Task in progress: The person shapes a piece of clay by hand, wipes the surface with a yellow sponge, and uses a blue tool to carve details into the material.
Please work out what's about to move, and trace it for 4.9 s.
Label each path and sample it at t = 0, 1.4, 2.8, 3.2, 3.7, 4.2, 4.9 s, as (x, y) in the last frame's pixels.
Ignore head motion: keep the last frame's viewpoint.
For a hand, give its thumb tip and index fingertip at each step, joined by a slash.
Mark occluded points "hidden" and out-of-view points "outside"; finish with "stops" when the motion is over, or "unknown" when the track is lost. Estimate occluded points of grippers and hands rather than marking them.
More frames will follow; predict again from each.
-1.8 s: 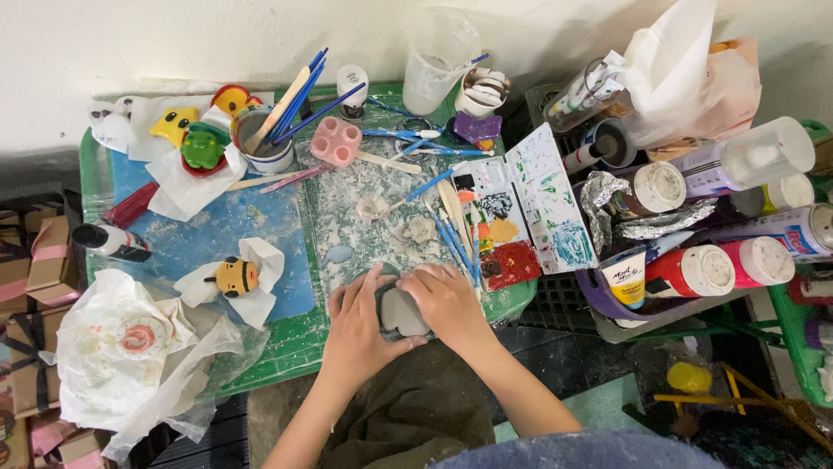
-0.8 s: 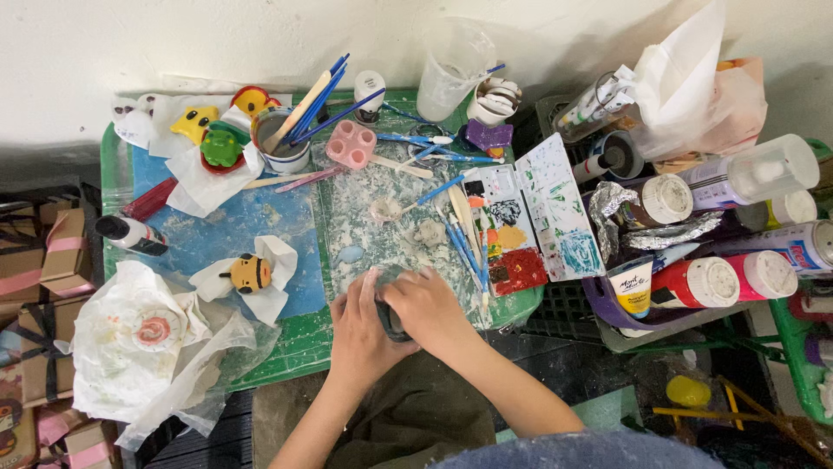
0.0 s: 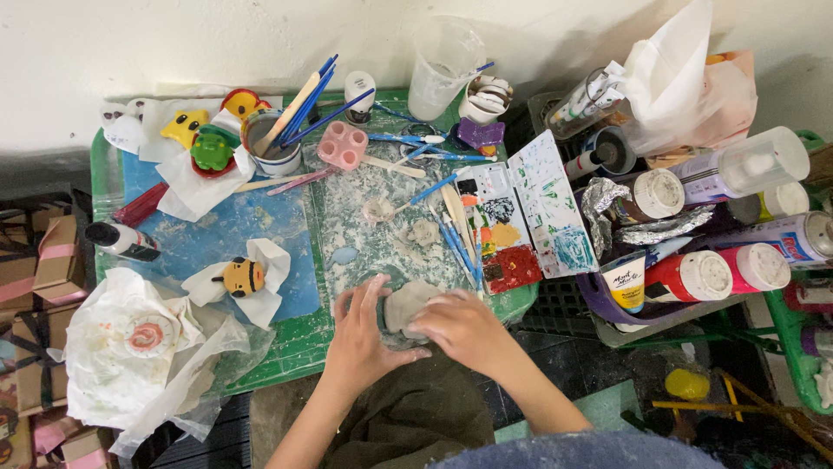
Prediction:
round yellow sponge: hidden (446, 304) (451, 292) (465, 294) (456, 306) (477, 298) (486, 204)
left hand: (423, 355)/(379, 276) (429, 358)/(393, 280) (429, 358)/(389, 280) (429, 356)/(391, 279) (420, 343)/(391, 277) (427, 350)/(394, 276) (425, 340)/(396, 271)
right hand: (425, 327)/(418, 323) (433, 304)/(441, 288) (434, 296)/(442, 281) (449, 295)/(450, 280) (441, 304)/(444, 284) (463, 278)/(468, 260) (485, 170)/(495, 155)

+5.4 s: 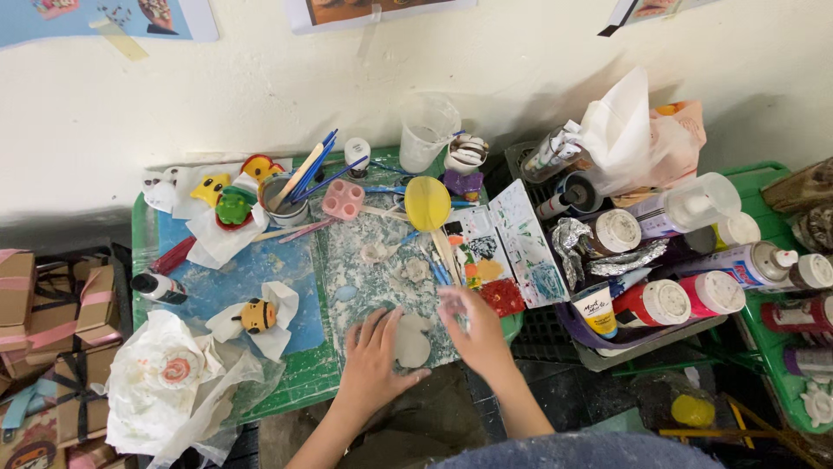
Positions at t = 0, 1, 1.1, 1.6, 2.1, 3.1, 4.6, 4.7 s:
gray clay figure: (411, 340) (396, 336) (394, 328) (406, 328) (398, 336) (395, 339) (408, 338) (408, 339)
left hand: (425, 373)/(398, 307) (415, 361)/(373, 295) (411, 353)/(363, 288) (419, 365)/(378, 293) (407, 375)/(373, 308) (369, 351)/(372, 332) (396, 340)/(405, 314) (398, 339)/(405, 315)
right hand: (439, 311)/(441, 291) (441, 330)/(432, 314) (439, 325)/(429, 311) (432, 322)/(423, 308) (425, 321)/(418, 308) (414, 335)/(404, 317) (423, 339)/(424, 317) (424, 338)/(424, 317)

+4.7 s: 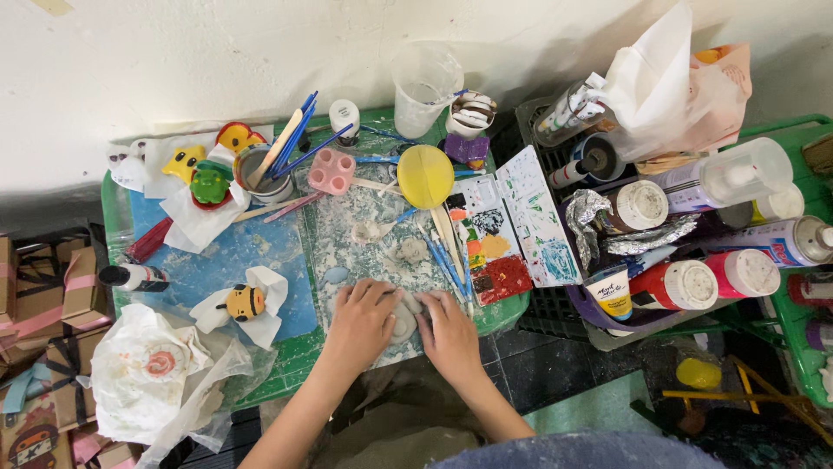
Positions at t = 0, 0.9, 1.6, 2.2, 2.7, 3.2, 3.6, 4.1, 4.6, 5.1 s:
left hand: (392, 318)/(399, 293) (385, 316)/(389, 296) (362, 336)/(356, 299) (363, 336)/(357, 302) (364, 337)/(353, 310) (366, 339)/(360, 326) (367, 341)/(354, 309) stops
right hand: (419, 317)/(419, 295) (418, 317)/(406, 299) (422, 302)/(410, 285) (412, 312)/(406, 290) (415, 314)/(404, 296) (406, 310)/(397, 297) (398, 331)/(385, 320) (420, 318)/(407, 311) (453, 284)/(459, 275) (441, 294)/(449, 280)

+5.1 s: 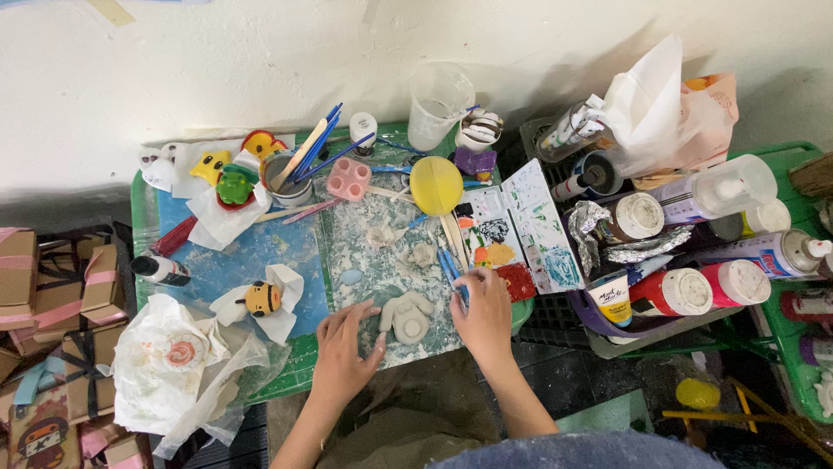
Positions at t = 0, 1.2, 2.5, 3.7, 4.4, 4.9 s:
blue sculpting tool with white tips: (453, 271) (453, 271) (464, 277) (495, 292) (497, 273) (506, 298)
left hand: (381, 339)/(369, 303) (393, 319)/(394, 288) (387, 313)/(385, 285) (417, 262)/(434, 247) (406, 274)/(422, 253) (401, 266)/(409, 256)
right hand: (451, 296)/(459, 283) (439, 273)/(443, 254) (467, 289)/(479, 284) (501, 304)/(510, 294) (495, 310)/(492, 291) (513, 305)/(502, 292)

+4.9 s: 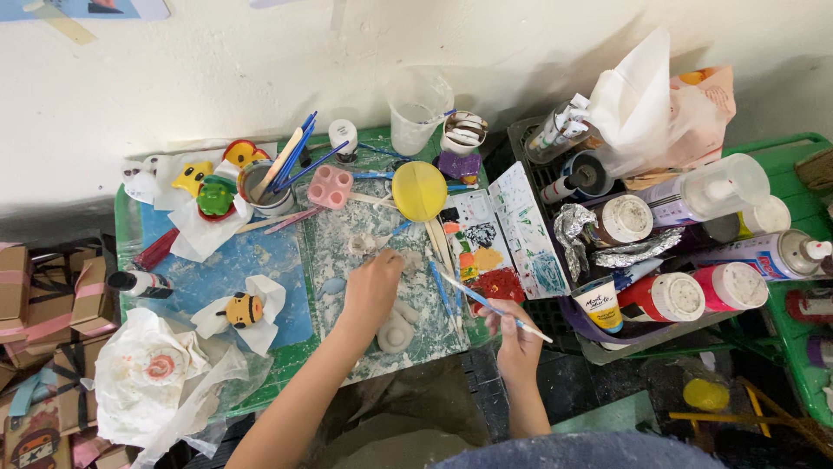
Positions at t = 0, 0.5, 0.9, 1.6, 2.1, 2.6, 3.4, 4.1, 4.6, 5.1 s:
blue sculpting tool with white tips: (492, 307) (433, 267) (417, 262) (426, 261) (476, 306) (456, 326) (472, 326) (448, 325) (430, 325) (430, 325)
left hand: (389, 277)/(397, 267) (363, 279)/(346, 252) (381, 260)/(355, 223) (377, 264)/(353, 225) (358, 301)/(348, 275) (381, 325)/(380, 293) (388, 338)/(387, 302) (382, 331)/(375, 295) stops
right hand: (500, 314)/(490, 301) (427, 268)/(426, 257) (412, 264)/(411, 257) (428, 268)/(423, 261) (477, 306)/(473, 302) (454, 323)/(452, 321) (469, 324)/(466, 321) (422, 317)/(402, 301) (418, 336)/(400, 304) (424, 348)/(418, 327)

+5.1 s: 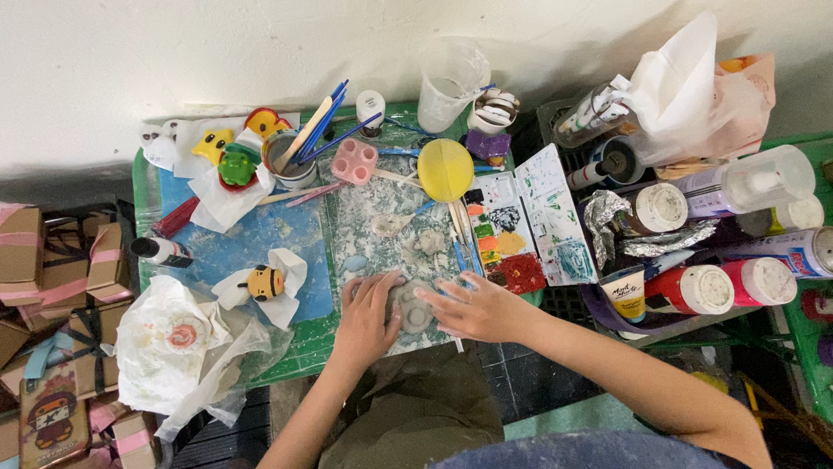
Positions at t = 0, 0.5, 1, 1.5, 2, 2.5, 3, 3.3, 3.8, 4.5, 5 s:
left hand: (397, 309)/(395, 274) (404, 315)/(401, 276) (426, 331)/(412, 275) (427, 335)/(417, 287) (427, 335)/(412, 277) (421, 334)/(408, 275) (420, 325)/(404, 284) (420, 323)/(400, 282) (420, 324)/(402, 282) (403, 312)/(400, 284) (399, 308)/(397, 289)
right hand: (441, 329)/(436, 308) (437, 313)/(435, 276) (436, 307)/(437, 277) (432, 303)/(437, 274) (442, 315)/(429, 293) (446, 319)/(432, 299) (437, 313)/(424, 289) (437, 305)/(414, 284) (454, 315)/(432, 302) (448, 305)/(435, 284) (445, 298)/(424, 282)

